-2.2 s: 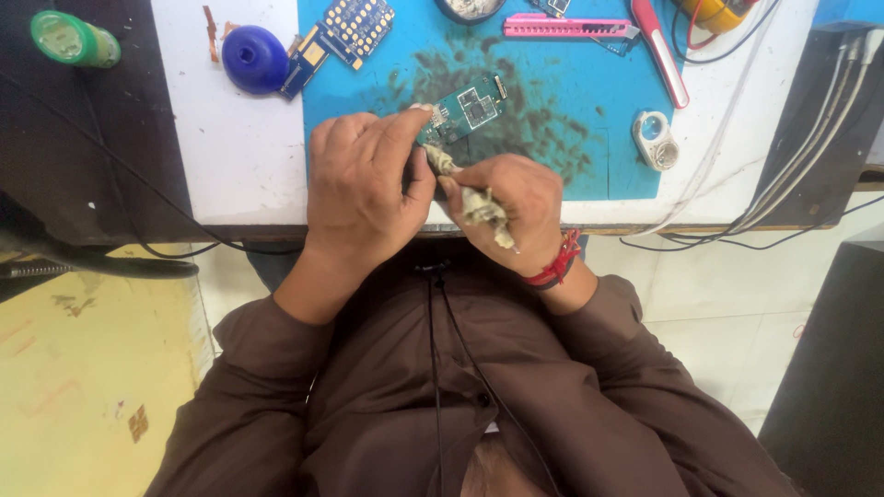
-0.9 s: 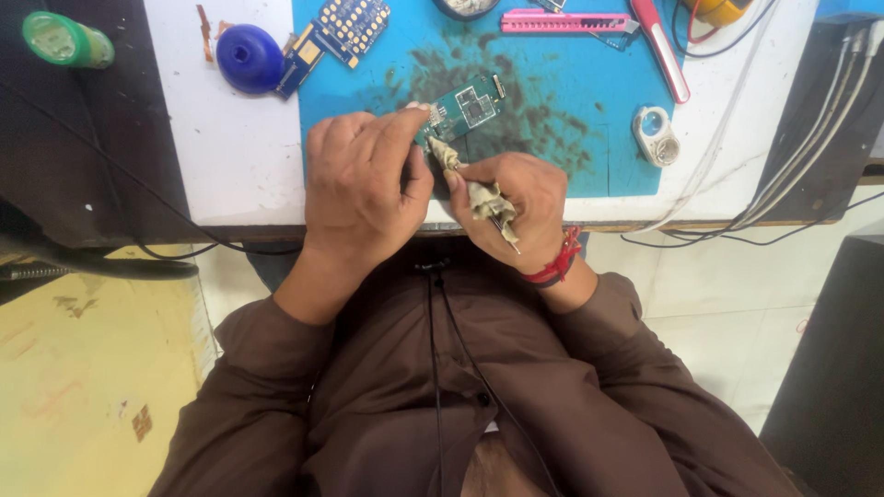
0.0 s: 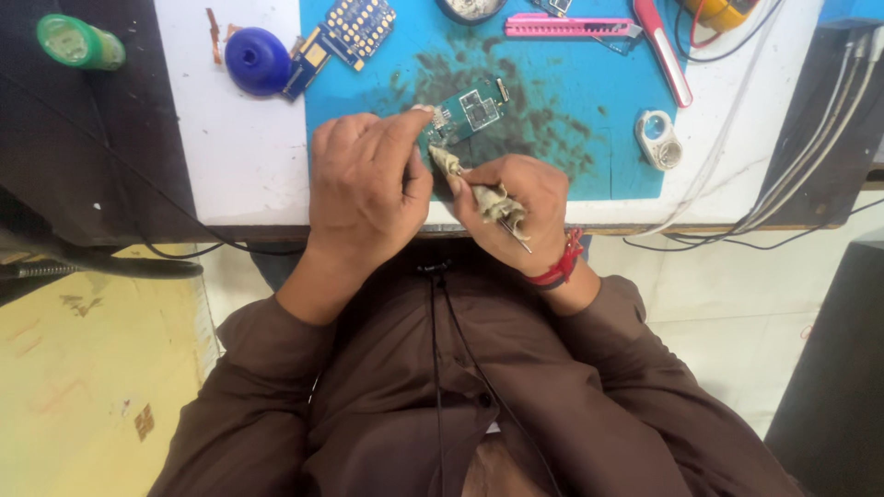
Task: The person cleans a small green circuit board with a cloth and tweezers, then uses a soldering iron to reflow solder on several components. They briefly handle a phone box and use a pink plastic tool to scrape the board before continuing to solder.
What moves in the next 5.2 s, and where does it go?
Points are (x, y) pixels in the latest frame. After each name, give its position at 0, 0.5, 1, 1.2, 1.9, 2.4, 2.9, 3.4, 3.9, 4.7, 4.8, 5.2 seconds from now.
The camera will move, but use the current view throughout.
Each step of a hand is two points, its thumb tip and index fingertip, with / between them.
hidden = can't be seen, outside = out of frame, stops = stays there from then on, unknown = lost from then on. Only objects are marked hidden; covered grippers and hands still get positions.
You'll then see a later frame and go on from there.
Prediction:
right hand: (450, 180)/(463, 175) (453, 178)/(467, 177) (453, 182)/(465, 178) (452, 186)/(466, 184) (454, 182)/(471, 181) (457, 180)/(473, 180) (457, 184)/(473, 184) (457, 185)/(473, 186) (461, 184)/(476, 187) (461, 184)/(476, 183) (463, 178)/(480, 178) (457, 184)/(474, 185)

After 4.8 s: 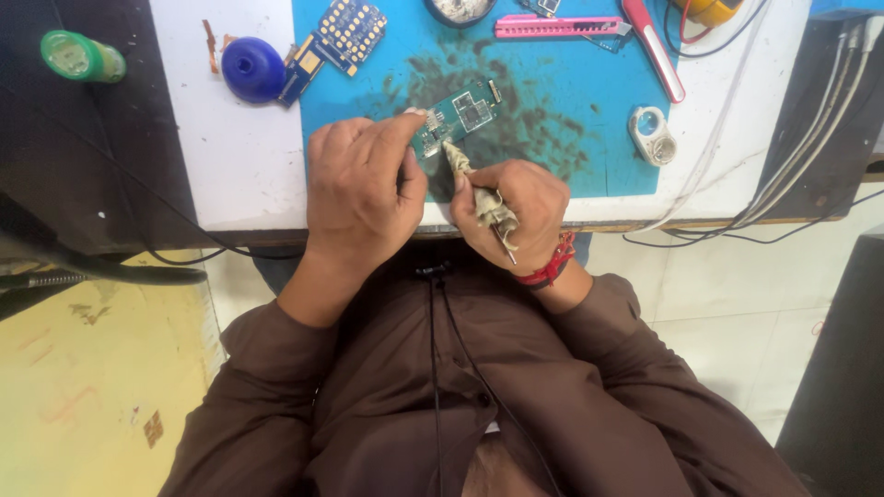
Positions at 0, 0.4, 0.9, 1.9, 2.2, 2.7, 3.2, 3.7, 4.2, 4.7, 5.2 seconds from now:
small green circuit board: (454, 117) (456, 118) (455, 117) (455, 115) (453, 120) (436, 93) (436, 93) (436, 93) (436, 93) (436, 93) (436, 72)
cloth-wrapped tweezers: (483, 202) (477, 207) (482, 206) (510, 182) (584, 120) (588, 78) (592, 68) stops
grey soldering iron: hidden hidden hidden hidden hidden hidden hidden (527, 171) (585, 190) (560, 200) (524, 184)
left hand: (407, 153)/(418, 113) (405, 153)/(418, 115) (404, 153)/(418, 114) (417, 162)/(423, 116) (422, 160)/(417, 108) (319, 74)/(285, 43) outside (557, 289)/(576, 267) (492, 351)/(522, 309) (414, 154)/(409, 138) (428, 153)/(423, 125)
right hand: (458, 179)/(474, 179) (453, 185)/(469, 186) (459, 185)/(473, 183) (478, 160)/(493, 160) (546, 117)/(589, 77) (554, 109)/(618, 60) (547, 119)/(566, 137) (490, 131)/(528, 97) (559, 159)/(561, 152) (533, 175)/(531, 158) (490, 159)/(501, 154)

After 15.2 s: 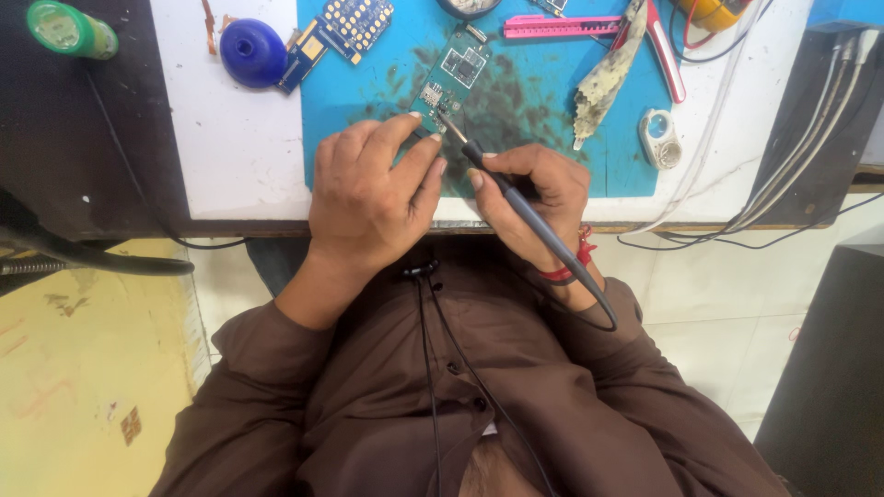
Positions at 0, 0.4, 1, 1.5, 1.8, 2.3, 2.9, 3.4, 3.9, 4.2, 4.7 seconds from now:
small green circuit board: (447, 84) (451, 82) (454, 75) (453, 72) (446, 100) (452, 125) stops
grey soldering iron: (514, 196) (559, 192) (577, 185) (580, 191) (583, 191) (584, 192) (565, 188) (542, 187) (530, 193) (532, 197) (529, 205)
left hand: (439, 162)/(435, 137) (442, 132)/(437, 96) (453, 125)/(444, 118) (455, 118)/(429, 117) (463, 126)/(460, 104) (430, 142)/(441, 70) (435, 150)/(423, 98) (423, 153)/(425, 116) (426, 152)/(424, 121) (427, 153)/(425, 133) (425, 152)/(424, 134)
right hand: (483, 174)/(494, 162) (532, 164)/(548, 153) (558, 161)/(570, 150) (562, 161)/(573, 150) (566, 163)/(578, 149) (568, 164)/(581, 151) (544, 161)/(558, 148) (512, 162)/(525, 145) (500, 163)/(513, 154) (497, 163)/(516, 160) (495, 169)/(512, 168)

